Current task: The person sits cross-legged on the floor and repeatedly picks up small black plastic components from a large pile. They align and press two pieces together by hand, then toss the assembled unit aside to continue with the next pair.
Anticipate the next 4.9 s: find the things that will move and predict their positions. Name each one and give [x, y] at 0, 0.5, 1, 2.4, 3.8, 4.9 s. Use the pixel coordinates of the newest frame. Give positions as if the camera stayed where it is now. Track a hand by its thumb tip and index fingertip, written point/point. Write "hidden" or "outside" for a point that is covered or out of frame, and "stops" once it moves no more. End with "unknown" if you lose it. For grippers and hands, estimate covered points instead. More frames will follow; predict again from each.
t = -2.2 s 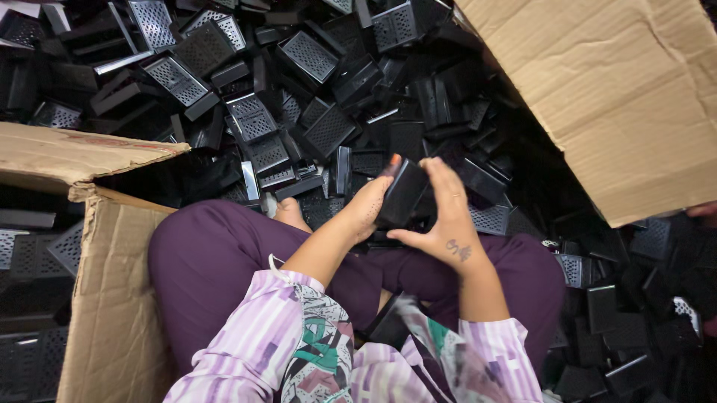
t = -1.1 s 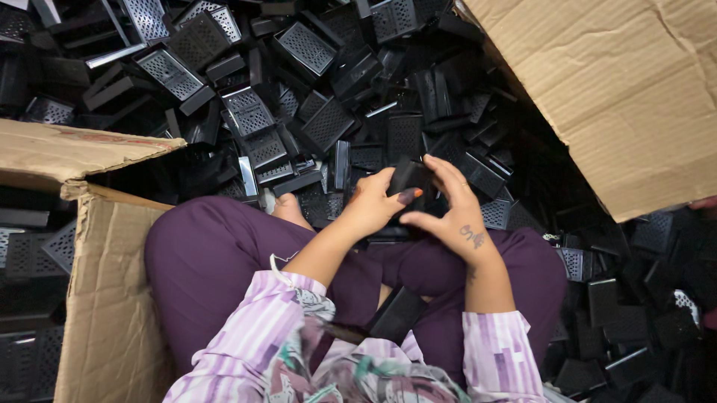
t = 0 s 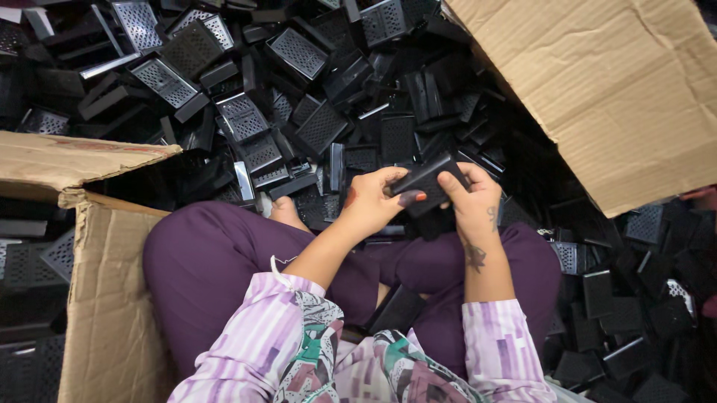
black plastic grater case: [427, 182] [406, 207] outside hidden hidden hidden
black plastic grater case: hidden hidden hidden [373, 193] [366, 188] [329, 216]
left hand: [420, 197]/[411, 178] [397, 220]/[394, 200] [364, 230]/[368, 226] [374, 198]/[377, 172] [378, 196]/[378, 175] [310, 170]/[350, 188]
right hand: [444, 175]/[444, 168] [429, 191]/[427, 204] outside [368, 245]/[378, 190] [369, 231]/[382, 189] [642, 303]/[628, 284]

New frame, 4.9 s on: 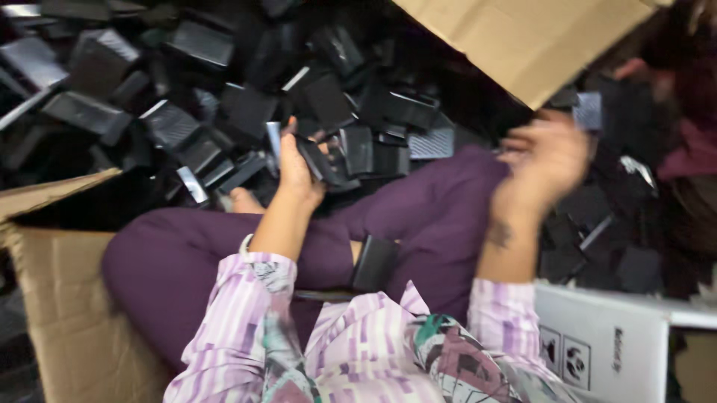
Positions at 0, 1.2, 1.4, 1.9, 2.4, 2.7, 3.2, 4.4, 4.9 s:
black plastic grater case: [317, 160] [321, 139] [320, 139] [333, 137] [315, 156] [318, 161] outside hidden hidden
left hand: [291, 124]/[327, 133] [304, 122]/[327, 118] [305, 124]/[325, 126] [353, 151]/[334, 122] [276, 126]/[310, 130] [279, 124]/[302, 135] [333, 205]/[324, 187] [298, 129]/[313, 126] [316, 137]/[327, 131]
right hand: [553, 132]/[544, 126] [323, 164]/[329, 123] [324, 167]/[327, 123] [341, 177]/[342, 128] [319, 181]/[346, 178] [324, 174]/[339, 164] outside [358, 133]/[353, 123] [327, 143]/[330, 128]

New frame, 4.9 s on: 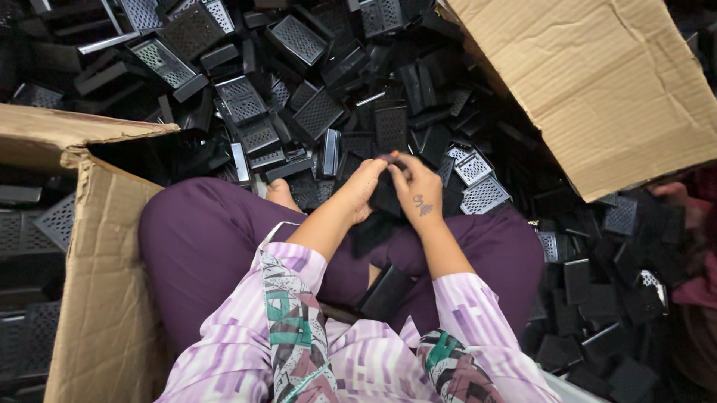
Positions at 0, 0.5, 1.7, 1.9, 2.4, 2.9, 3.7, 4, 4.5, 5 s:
black plastic case lid: [381, 193] [373, 168] [389, 172] [382, 187] [380, 182] [396, 167] [397, 175] [395, 174] [403, 178] [420, 150]
black perforated grater piece: hidden hidden [395, 180] [387, 189] [386, 184] [401, 170] [406, 176] [410, 180] [410, 179] [430, 155]
left hand: [383, 159]/[394, 157] [353, 134]/[374, 136] [390, 167]/[394, 143] [381, 157]/[396, 163] [372, 143]/[388, 153] [421, 201]/[391, 137] [406, 208]/[405, 136] [396, 207]/[401, 140] [402, 203]/[418, 146] [402, 180]/[403, 155]
right hand: [394, 170]/[401, 156] [397, 198]/[406, 169] [388, 195]/[384, 172] [386, 213]/[386, 176] [367, 213]/[384, 165] [385, 188]/[405, 152] [405, 183]/[398, 152] [407, 191]/[405, 149] [409, 186]/[416, 140] [420, 166]/[435, 128]

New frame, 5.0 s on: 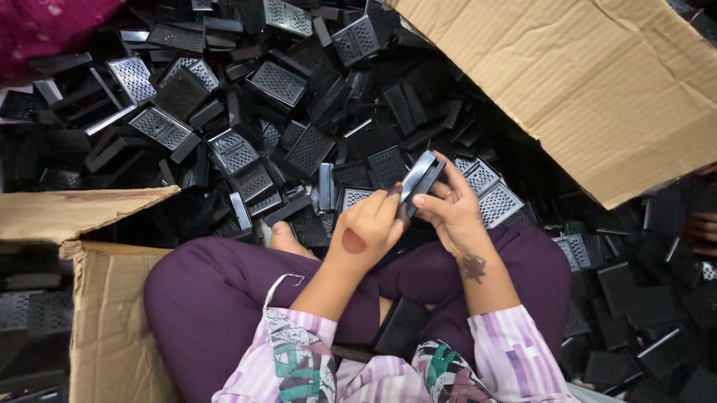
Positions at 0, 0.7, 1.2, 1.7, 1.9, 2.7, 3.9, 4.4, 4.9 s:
black plastic case lid: [416, 181] [424, 183] [397, 214] [383, 195] [387, 196] [386, 192] [371, 177] [378, 185] [379, 187]
black perforated grater piece: [427, 185] [433, 186] [409, 214] [413, 205] [407, 204] [405, 201] [397, 195] [402, 196] [404, 199]
left hand: [400, 217]/[397, 191] [406, 220]/[407, 200] [399, 238]/[395, 174] [400, 223]/[379, 156] [403, 226]/[383, 158] [397, 215]/[380, 154] [395, 201]/[361, 142] [397, 215]/[372, 154] [396, 220]/[377, 155]
right hand: [418, 199]/[431, 153] [422, 201]/[439, 155] [410, 230]/[406, 174] [418, 229]/[416, 184] [406, 239]/[408, 192] [411, 224]/[404, 189] [397, 220]/[396, 183] [399, 221]/[400, 182] [402, 221]/[403, 182]

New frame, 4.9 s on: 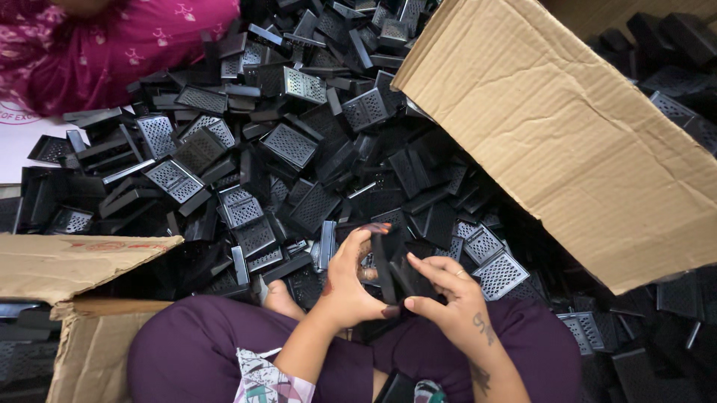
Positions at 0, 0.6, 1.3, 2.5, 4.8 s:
black plastic case lid: [383, 266] [383, 276] [364, 274] [375, 289] hidden
left hand: [401, 307]/[383, 230] [411, 317]/[378, 238] [333, 271]/[372, 238] [369, 317]/[376, 253] [358, 318]/[349, 288]
right hand: [408, 306]/[411, 260] [404, 311]/[410, 275] [398, 309]/[424, 254] [386, 319]/[402, 264] [701, 185]/outside

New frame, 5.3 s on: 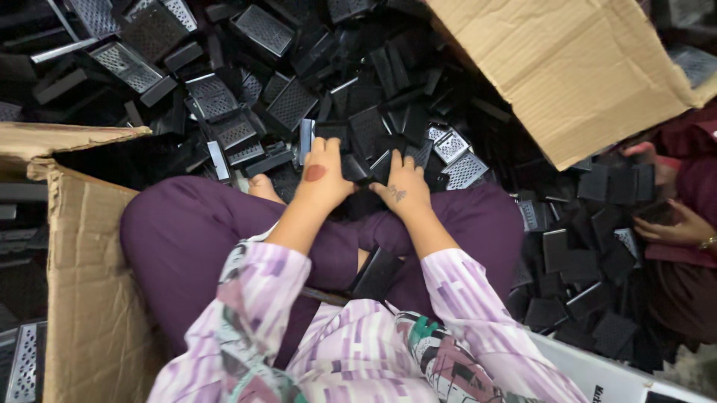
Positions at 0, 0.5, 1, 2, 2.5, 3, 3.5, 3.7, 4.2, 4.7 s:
black perforated grater piece: [350, 168] [346, 164] [358, 150] [366, 151] [378, 139] hidden hidden hidden hidden hidden
black plastic case lid: [389, 162] [377, 137] [370, 150] [373, 151] [382, 138] hidden hidden hidden hidden hidden
black perforated grater piece: hidden hidden hidden hidden [361, 171] [361, 171] [371, 159] [366, 154] [362, 157] [353, 133]
left hand: [355, 186]/[339, 142] [357, 183]/[331, 125] [373, 171]/[355, 126] [373, 165]/[357, 134] [346, 146]/[352, 122] [338, 154]/[332, 130] [361, 158]/[331, 124] [370, 157]/[364, 137] [323, 119]/[330, 107] [350, 140]/[345, 114]
right hand: [373, 188]/[399, 148] [395, 148]/[394, 131] [385, 173]/[380, 140] [388, 184]/[385, 140] [391, 150]/[395, 131] [609, 17]/[622, 13] [384, 162]/[388, 154] [376, 161]/[368, 152] [351, 185]/[378, 141] [351, 164]/[351, 139]

